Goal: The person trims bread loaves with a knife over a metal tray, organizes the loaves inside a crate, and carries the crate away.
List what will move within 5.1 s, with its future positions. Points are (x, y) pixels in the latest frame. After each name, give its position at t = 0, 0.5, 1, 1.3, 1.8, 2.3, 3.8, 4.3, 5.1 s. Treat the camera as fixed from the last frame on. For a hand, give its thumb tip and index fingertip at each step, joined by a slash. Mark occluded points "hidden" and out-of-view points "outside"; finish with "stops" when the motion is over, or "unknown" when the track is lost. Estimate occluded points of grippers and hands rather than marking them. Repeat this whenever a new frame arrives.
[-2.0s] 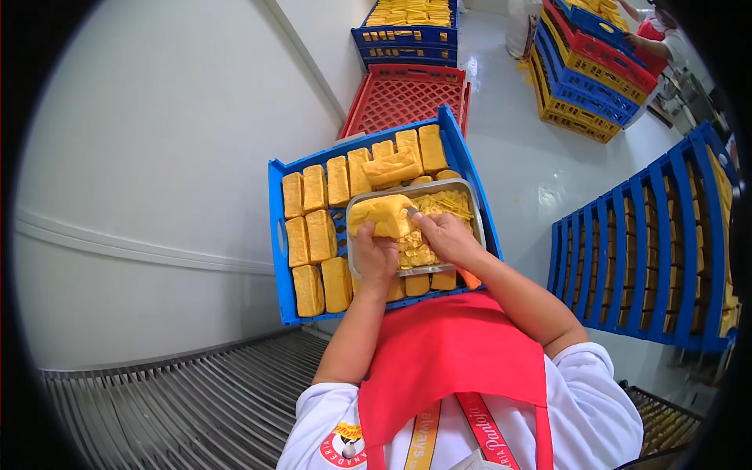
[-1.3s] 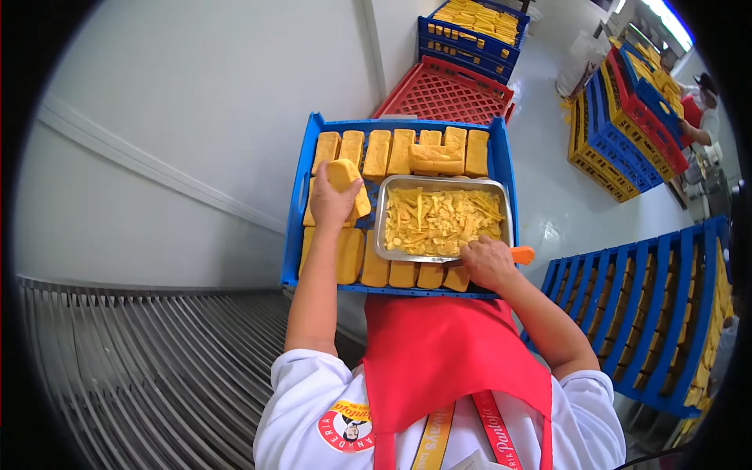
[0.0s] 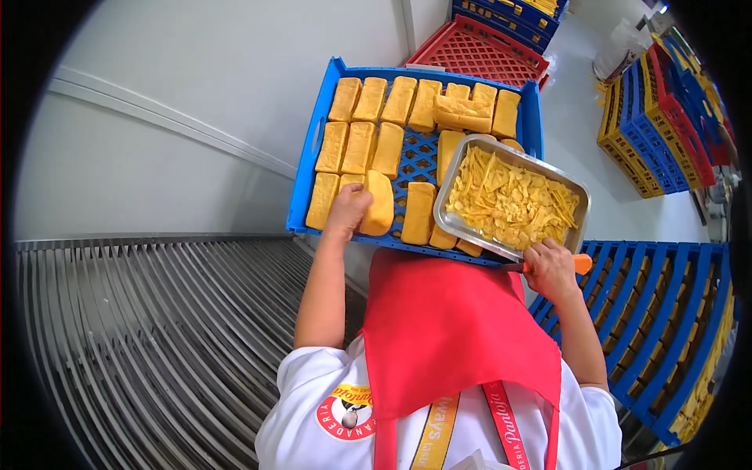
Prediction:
orange-handled knife: (550, 266) (543, 256) (513, 224) (520, 234) (521, 221) (530, 217) (531, 220) (530, 221) (560, 240)
metal tray of bread trimmings: (512, 200) (485, 214) stops
golden bread loaf: (377, 203) (443, 206) (460, 213) (459, 209) (462, 206) (450, 185) (456, 194) (461, 200) (379, 203)
left hand: (371, 194)/(365, 185) (426, 185)/(445, 183) (454, 188)/(470, 195) (452, 187)/(467, 194) (458, 182)/(474, 190) (458, 208)/(452, 169) (436, 174)/(466, 180) (448, 177)/(472, 186) (390, 222)/(365, 195)
right hand: (528, 266)/(531, 262) (504, 263)/(518, 259) (481, 219)/(497, 218) (475, 237)/(494, 238) (478, 221)/(496, 220) (508, 200)/(519, 215) (501, 208)/(518, 219) (496, 208)/(514, 218) (528, 238)/(536, 221)

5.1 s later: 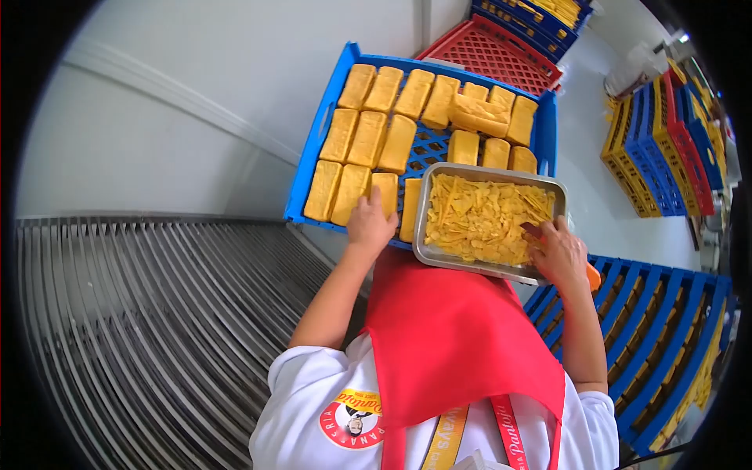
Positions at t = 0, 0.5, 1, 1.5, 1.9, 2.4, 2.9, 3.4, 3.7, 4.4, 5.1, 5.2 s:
orange-handled knife: (566, 256) (561, 228) (557, 213) (557, 238) (555, 248) (531, 242) (467, 221) (432, 204) (406, 196) (393, 220) (484, 228) (504, 231)
metal tray of bread trimmings: (490, 222) (485, 216) (355, 178) (354, 172) stops
golden bread loaf: (410, 209) (410, 209) (410, 209) (427, 204) (438, 209) (452, 214) (406, 208) (352, 183) (319, 169) (328, 178) (376, 170) (423, 174)
left hand: (394, 219)/(370, 188) (420, 208)/(409, 204) (329, 236)/(320, 237) (443, 218)/(420, 190) (447, 219)/(432, 196) (454, 233)/(445, 200) (418, 217)/(392, 196) (354, 191)/(331, 168) (291, 158)/(312, 155) (304, 178)/(324, 162) (398, 193)/(342, 174) (439, 199)/(390, 175)
right hand: (535, 250)/(544, 234) (553, 229)/(562, 209) (540, 209)/(547, 194) (544, 210)/(546, 205) (547, 232)/(544, 228) (516, 224)/(517, 230) (446, 207)/(452, 218) (389, 186)/(410, 214) (367, 186)/(391, 196) (354, 169)/(370, 201) (447, 170)/(452, 171) (467, 175)/(471, 175)

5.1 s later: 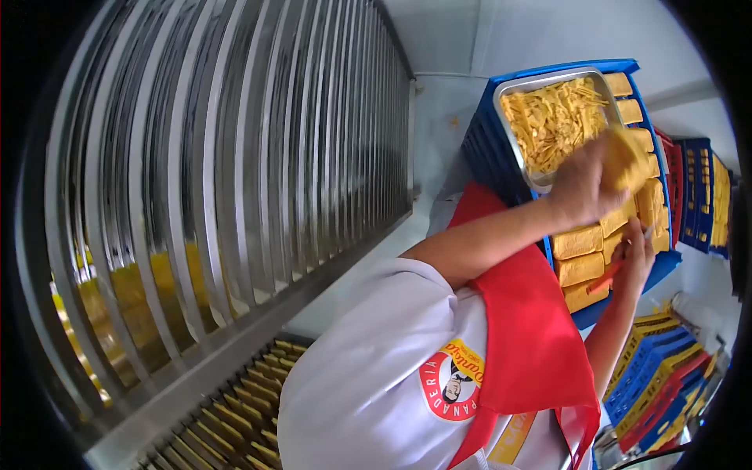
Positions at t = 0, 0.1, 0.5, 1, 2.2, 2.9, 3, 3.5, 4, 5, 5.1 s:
orange-handled knife: (607, 275) (610, 291) (604, 312) (611, 289) (608, 337) (633, 247) (633, 243) (623, 185) (620, 191) (609, 325) (608, 321)
golden bread loaf: (623, 162) (619, 198) (575, 203) (575, 203) (575, 203) (575, 203) (575, 203) (575, 203) (575, 203) (575, 203) (592, 196)
golden bread loaf: (578, 242) (578, 242) (578, 242) (578, 242) (585, 243) (617, 202) (617, 198) (573, 103) (580, 140) (583, 233) (577, 233)
left hand: (626, 195)/(611, 134) (610, 224)/(613, 172) (535, 236)/(537, 207) (443, 276)/(453, 283) (586, 252)/(599, 224) (617, 215)/(637, 193) (616, 207)/(637, 184) (582, 83)/(579, 89) (590, 109)/(588, 123) (587, 232)/(597, 211) (580, 218)/(587, 200)
right hand: (636, 219)/(632, 221) (637, 236)/(634, 238) (626, 265)/(620, 266) (619, 236)/(614, 235) (638, 311)/(624, 312) (635, 222)/(622, 238) (632, 215)/(617, 229) (617, 163)/(615, 181) (610, 163)/(608, 181) (610, 317)/(626, 322) (604, 315)/(622, 313)

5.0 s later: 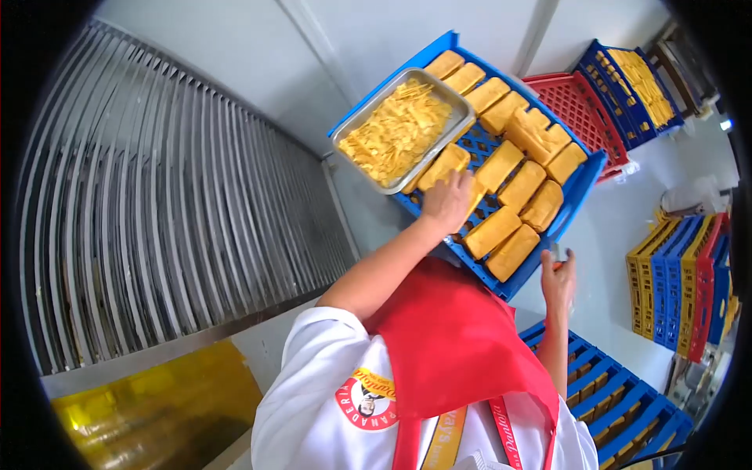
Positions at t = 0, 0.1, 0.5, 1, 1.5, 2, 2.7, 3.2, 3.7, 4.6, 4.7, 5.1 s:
orange-handled knife: (556, 263) (550, 260) (546, 255) (547, 251) (551, 250) (551, 250) (589, 256) (547, 212) (477, 151) (574, 250) (576, 255) (574, 263)
golden bread loaf: (444, 167) (451, 165) (451, 177) (462, 181) stops
golden bread loaf: (532, 137) (532, 137) (532, 137) (532, 137) (545, 130) (547, 126) (526, 154) (519, 181) (366, 119) (509, 133) (517, 141) (521, 150)
left hand: (465, 197)/(463, 173) (455, 190)/(454, 172) (443, 191)/(449, 177) (506, 189)/(501, 159) (541, 143)/(555, 119) (556, 142)/(537, 110) (506, 132)/(511, 144) (495, 159)/(503, 167) (366, 121)/(301, 126) (499, 155)/(499, 120) (496, 162)/(485, 135) (519, 181)/(511, 160)
right hand: (549, 255)/(576, 249) (537, 256)/(563, 243) (539, 257)/(565, 237) (543, 254)/(570, 232) (548, 253)/(576, 230) (551, 252)/(575, 227) (576, 228)/(584, 225) (537, 188)/(535, 206) (450, 146)/(474, 156) (582, 206)/(563, 226) (585, 211)/(567, 232) (568, 228)/(563, 247)

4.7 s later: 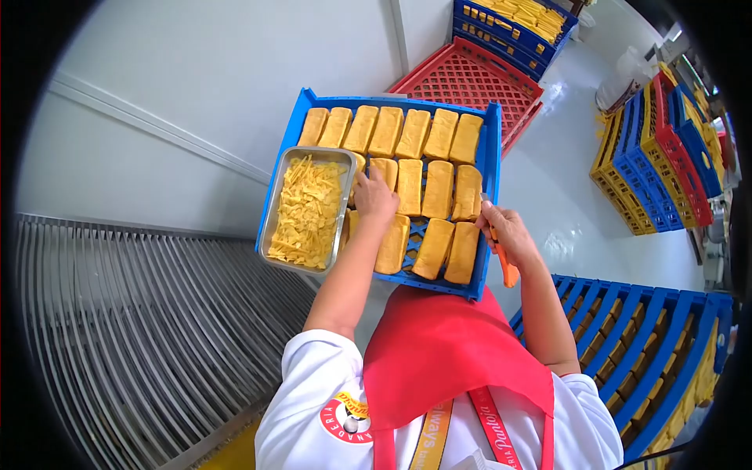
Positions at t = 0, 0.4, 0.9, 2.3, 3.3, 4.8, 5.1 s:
orange-handled knife: (498, 243) (504, 248) (494, 226) (452, 249) (450, 254) (476, 279) (485, 282)
metal tray of bread trimmings: (308, 209) (308, 209) (308, 209) (386, 258) (386, 257) (388, 249) (389, 249)
golden bread loaf: (383, 181) (402, 183) stops
golden bread loaf: (409, 187) (413, 182) (384, 178) (375, 246) (370, 246) (382, 173) (379, 182)
left hand: (393, 193)/(372, 175) (424, 196)/(407, 182) (380, 182)/(370, 170) (354, 237)/(373, 231) (374, 264)/(360, 236) (413, 182)/(394, 162) (477, 190)/(449, 163)
right hand: (487, 199)/(481, 226) (478, 224)/(489, 237) (483, 231)/(490, 233) (429, 243)/(438, 238) (413, 253)/(433, 258) (440, 291)/(456, 278) (456, 291)/(470, 282)

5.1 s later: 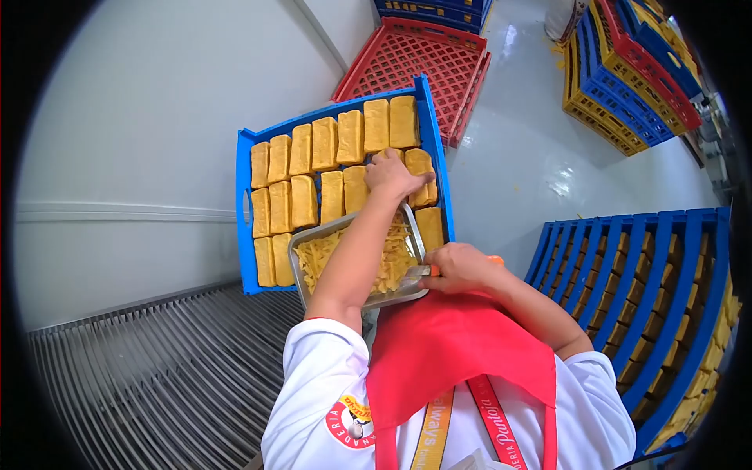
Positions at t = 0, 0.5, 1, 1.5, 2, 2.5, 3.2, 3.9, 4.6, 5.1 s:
orange-handled knife: (452, 268) (470, 244) (415, 239) (397, 265) (393, 261) (383, 249) (383, 255) (383, 264) (400, 248) (449, 261)
golden bread loaf: (389, 172) (386, 152) (362, 246) (345, 263) (335, 265) (355, 270) (343, 259) (343, 263) (314, 270) (359, 161)
left hand: (423, 173)/(388, 155) (394, 166)/(370, 139) (368, 264)/(347, 234) (350, 276)/(329, 254) (308, 263)/(326, 247) (319, 257)/(348, 247) (308, 253)/(335, 243) (308, 258)/(332, 246) (289, 272)/(314, 249) (368, 170)/(321, 143)
right hand: (423, 285)/(438, 272) (443, 224)/(447, 238) (379, 240)/(396, 238) (360, 281)/(388, 277) (364, 267)/(387, 263) (364, 305)/(368, 251) (348, 293)/(370, 257) (343, 286)/(373, 266) (379, 239)/(394, 239) (423, 241)/(432, 254)

